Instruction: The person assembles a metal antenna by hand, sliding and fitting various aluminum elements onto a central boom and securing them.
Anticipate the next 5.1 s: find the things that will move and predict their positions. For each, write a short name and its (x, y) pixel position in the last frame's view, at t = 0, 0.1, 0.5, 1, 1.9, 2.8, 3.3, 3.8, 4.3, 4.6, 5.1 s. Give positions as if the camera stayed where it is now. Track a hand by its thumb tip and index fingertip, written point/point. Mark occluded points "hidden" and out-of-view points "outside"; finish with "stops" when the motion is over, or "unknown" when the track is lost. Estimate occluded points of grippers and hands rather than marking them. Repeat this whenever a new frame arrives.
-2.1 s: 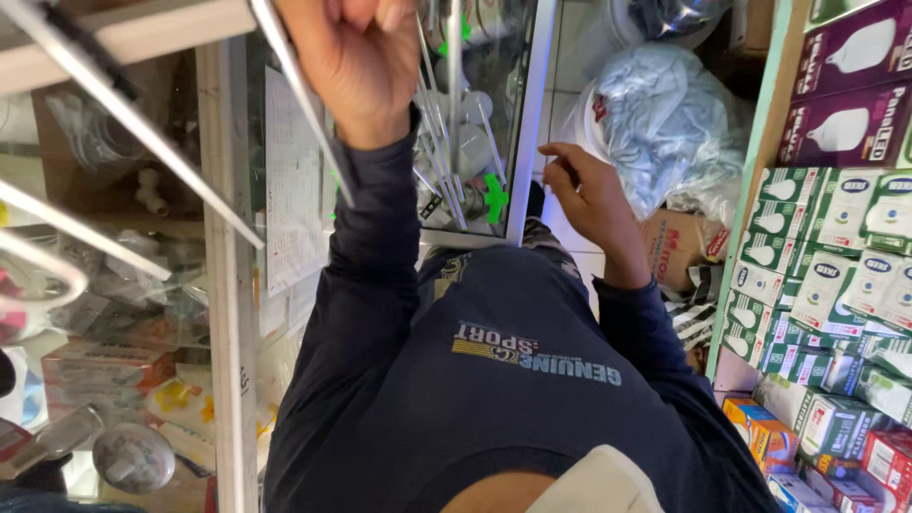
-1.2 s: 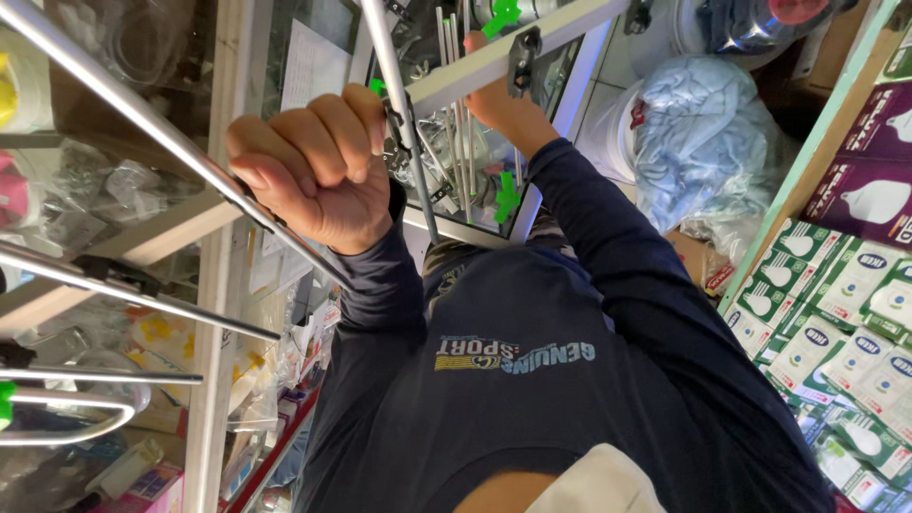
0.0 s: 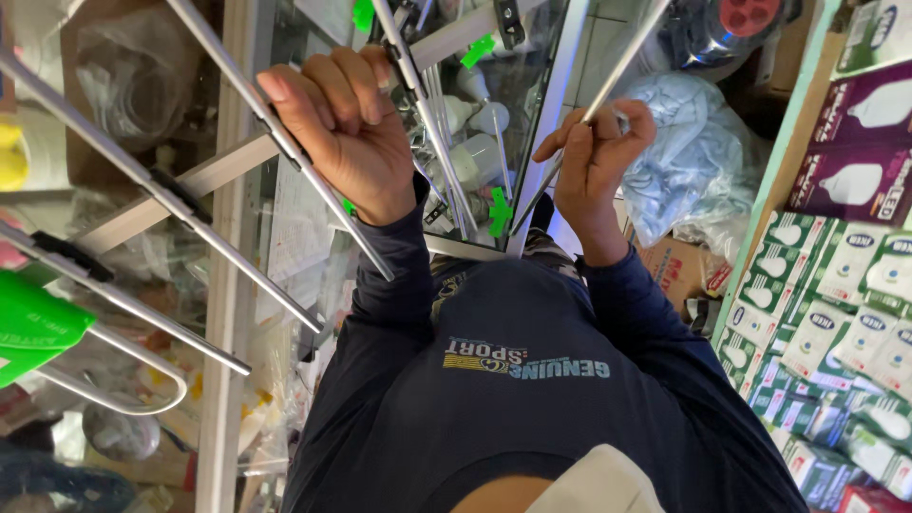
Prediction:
aluminum antenna boom with green box: (285, 143) (303, 144) (356, 182) (337, 230) (464, 131) (459, 122) (387, 157) (310, 174) (297, 171) (306, 162) (323, 152)
aluminum rod with green tip: (606, 88) (603, 116) (532, 200) (584, 210) (603, 135) (609, 107) (584, 150) (541, 190) (531, 189) (531, 189) (546, 186)
left hand: (268, 87)/(322, 120) (289, 87)/(341, 125) (360, 131)/(399, 165) (339, 182)/(383, 215) (481, 134)/(495, 137) (464, 137)/(476, 128) (392, 161)/(408, 170) (312, 166)/(339, 189) (308, 168)/(328, 160) (428, 182)/(424, 162) (469, 144)/(487, 141)
right hand: (581, 128)/(609, 104) (581, 151)/(607, 113) (509, 233)/(506, 206) (561, 194)/(540, 184) (629, 99)/(585, 100) (632, 80)/(594, 109) (587, 118)/(550, 129) (518, 166)/(502, 173) (503, 169)/(486, 168) (509, 167)/(486, 168) (537, 190)/(510, 170)

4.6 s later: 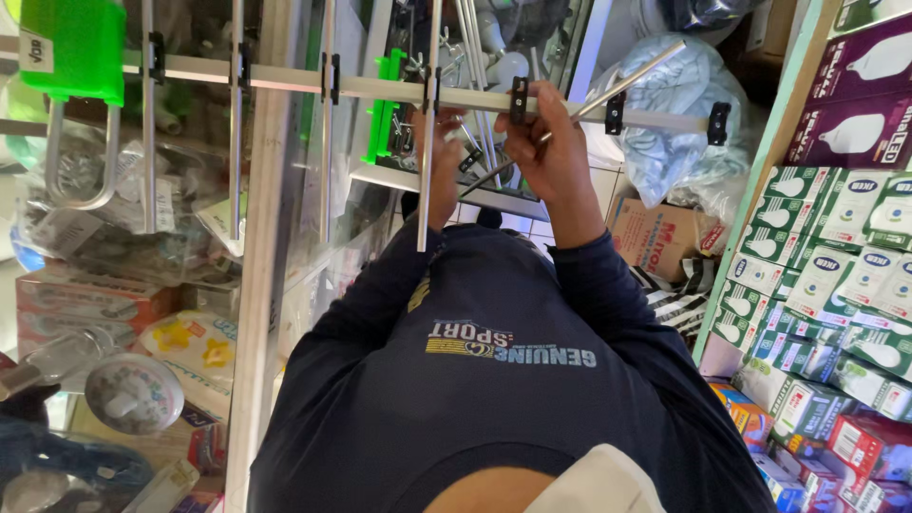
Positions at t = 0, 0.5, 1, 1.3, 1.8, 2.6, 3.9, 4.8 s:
aluminum antenna boom with green box: (329, 81) (345, 75) (334, 54) (324, 45) (325, 40) (332, 55) (311, 47) (314, 50)
aluminum rod with green tip: (573, 118) (589, 115) (541, 132) (515, 106) (511, 100) (510, 82) (501, 101) (507, 111)
left hand: (454, 120)/(449, 98) (505, 70)/(523, 70) (501, 32)/(518, 31) (491, 22)/(502, 24) (491, 21)/(507, 19) (490, 21)/(505, 15) outside (479, 0)/(508, 27)
right hand: (551, 92)/(524, 96) (581, 117)/(549, 99) (538, 153)/(523, 147) (512, 150)/(523, 106) (510, 149)/(519, 106) (511, 131)/(518, 87) (499, 171)/(511, 129) (506, 195)/(517, 157)

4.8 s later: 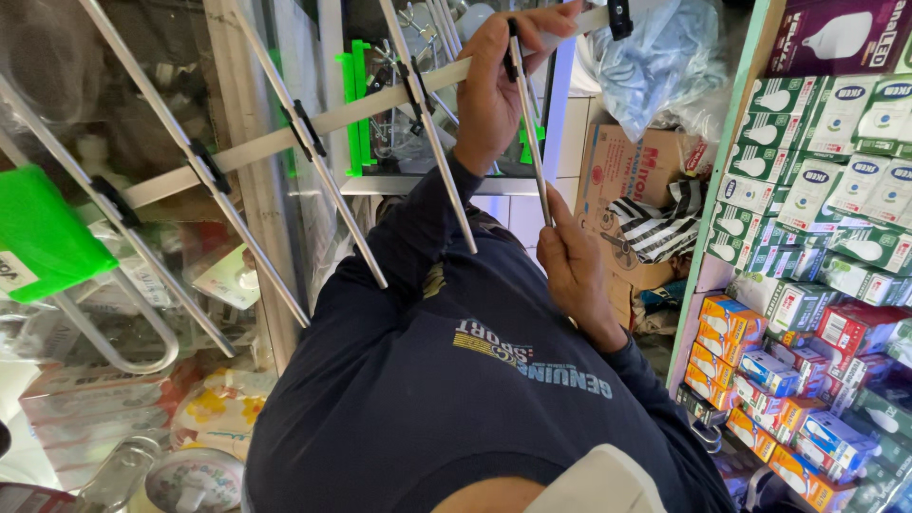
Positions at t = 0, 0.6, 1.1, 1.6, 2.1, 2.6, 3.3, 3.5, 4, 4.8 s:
aluminum antenna boom with green box: (304, 131) (302, 127) (305, 143) (289, 123) (300, 124) (304, 144) (323, 147) (319, 137) (312, 137) (307, 130)
aluminum rod with green tip: (532, 135) (521, 134) (525, 142) (525, 137) (522, 140) (528, 132) (538, 116) (534, 98) (522, 76) (518, 63)
left hand: (490, 25)/(530, 51) (480, 39)/(522, 50) (479, 34)/(523, 49) (472, 27)/(510, 39) (475, 35)/(510, 45) (483, 51)/(519, 17) (519, 86)/(564, 52) (509, 63)/(549, 37) (504, 63)/(539, 38) (501, 55)/(535, 30)
right hand: (548, 232)/(551, 185) (539, 225)/(540, 182) (545, 242)/(548, 201) (569, 247)/(536, 235) (551, 242)/(532, 221) (556, 253)/(558, 208) (552, 238)/(559, 184) (551, 227)/(555, 184) (545, 193)/(543, 149) (540, 166)/(536, 124)

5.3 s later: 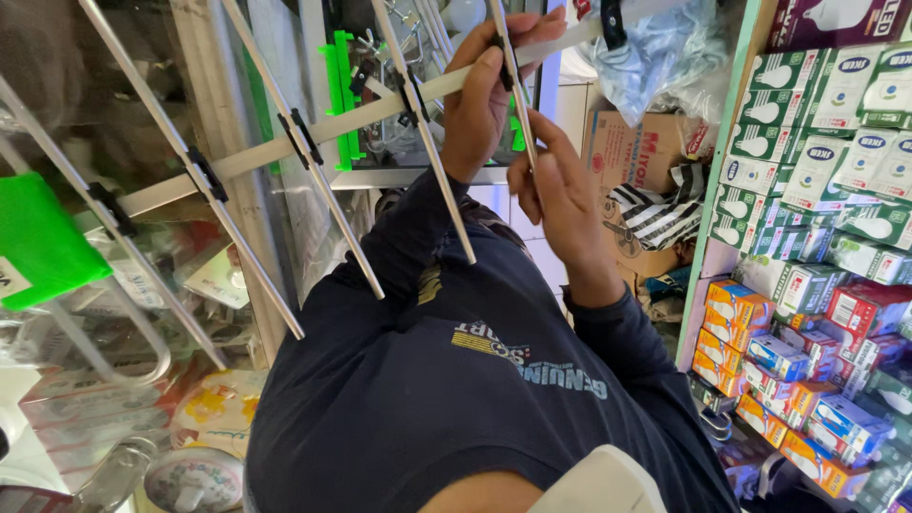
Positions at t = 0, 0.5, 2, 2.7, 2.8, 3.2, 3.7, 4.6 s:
aluminum antenna boom with green box: (301, 138) (302, 150) (275, 185) (330, 178) (329, 177) (323, 160) (450, 125) (403, 141)
aluminum rod with green tip: (509, 60) (509, 66) (484, 118) (542, 89) (541, 81) (527, 64) (537, 86) (491, 101)
left hand: (491, 54)/(528, 29) (477, 50)/(508, 18) (427, 73)/(455, 66) (515, 75)/(533, 42) (514, 74)/(532, 38) (503, 59)/(521, 25) (504, 71)/(518, 35) (449, 84)/(462, 46)
right hand: (546, 154)/(528, 118) (561, 189)/(548, 169) (487, 168)/(483, 153) (497, 130)/(496, 117) (481, 116)/(479, 92) (473, 107)/(467, 84) (600, 181)/(614, 151) (610, 183)/(605, 174)

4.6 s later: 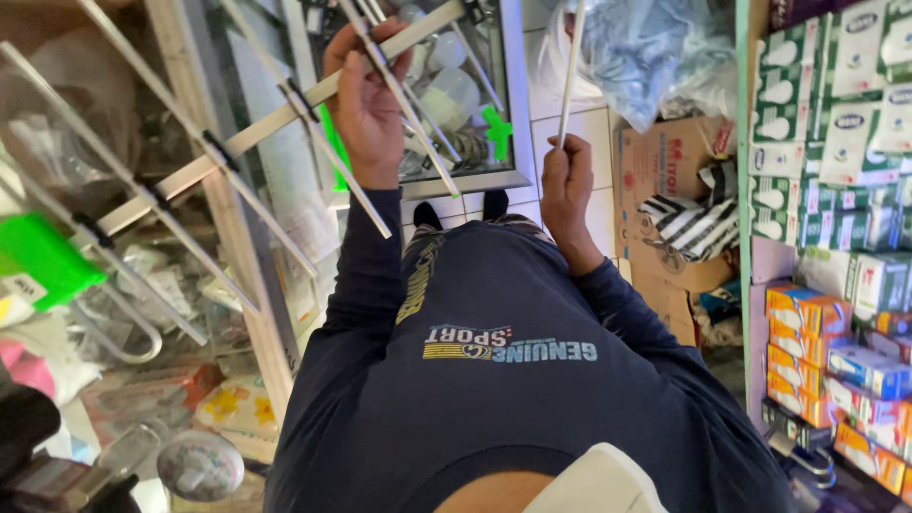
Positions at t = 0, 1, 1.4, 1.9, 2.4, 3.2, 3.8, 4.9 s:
aluminum antenna boom with green box: (298, 103) (196, 146) stops
aluminum rod with green tip: (385, 68) (354, 53) stops
aluminum rod with green tip: (570, 78) (497, 104) (598, 125) (554, 189) hidden hidden hidden hidden
left hand: (348, 61)/(356, 29) (471, 112)/(489, 90) (553, 153)/(572, 149) (544, 198)/(547, 190) (534, 215)/(536, 228) (510, 194)/(517, 214) stops
right hand: (557, 153)/(551, 146) (508, 186)/(505, 184) (689, 192)/(674, 132) (562, 192)/(564, 180) (548, 221)/(548, 214) (525, 202)/(527, 192) (529, 201)/(527, 185) (523, 192)/(520, 185)

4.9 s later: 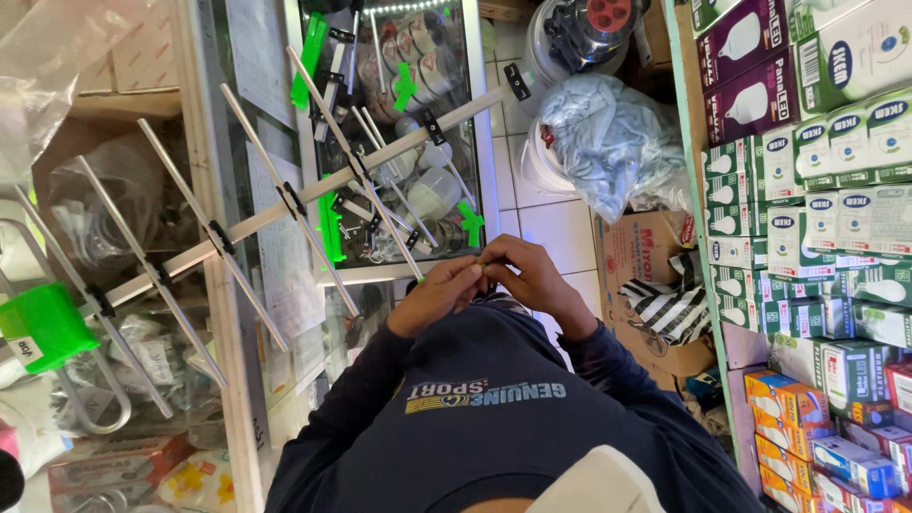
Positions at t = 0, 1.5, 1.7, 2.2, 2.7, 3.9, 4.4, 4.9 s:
aluminum rod with green tip: hidden hidden hidden hidden hidden (402, 247) (406, 236) (405, 226)
left hand: (477, 268)/(480, 289) (483, 257)/(477, 274) (507, 231)/(503, 249) (518, 201)/(522, 222) (482, 178)/(491, 188) (478, 163)/(467, 175) (482, 161)/(471, 172) (488, 158)/(477, 168)
right hand: (486, 270)/(484, 265) (493, 253)/(489, 249) (517, 227)/(512, 220) (526, 199)/(521, 196) (489, 170)/(483, 166) (462, 5)/(465, 6) outside unknown

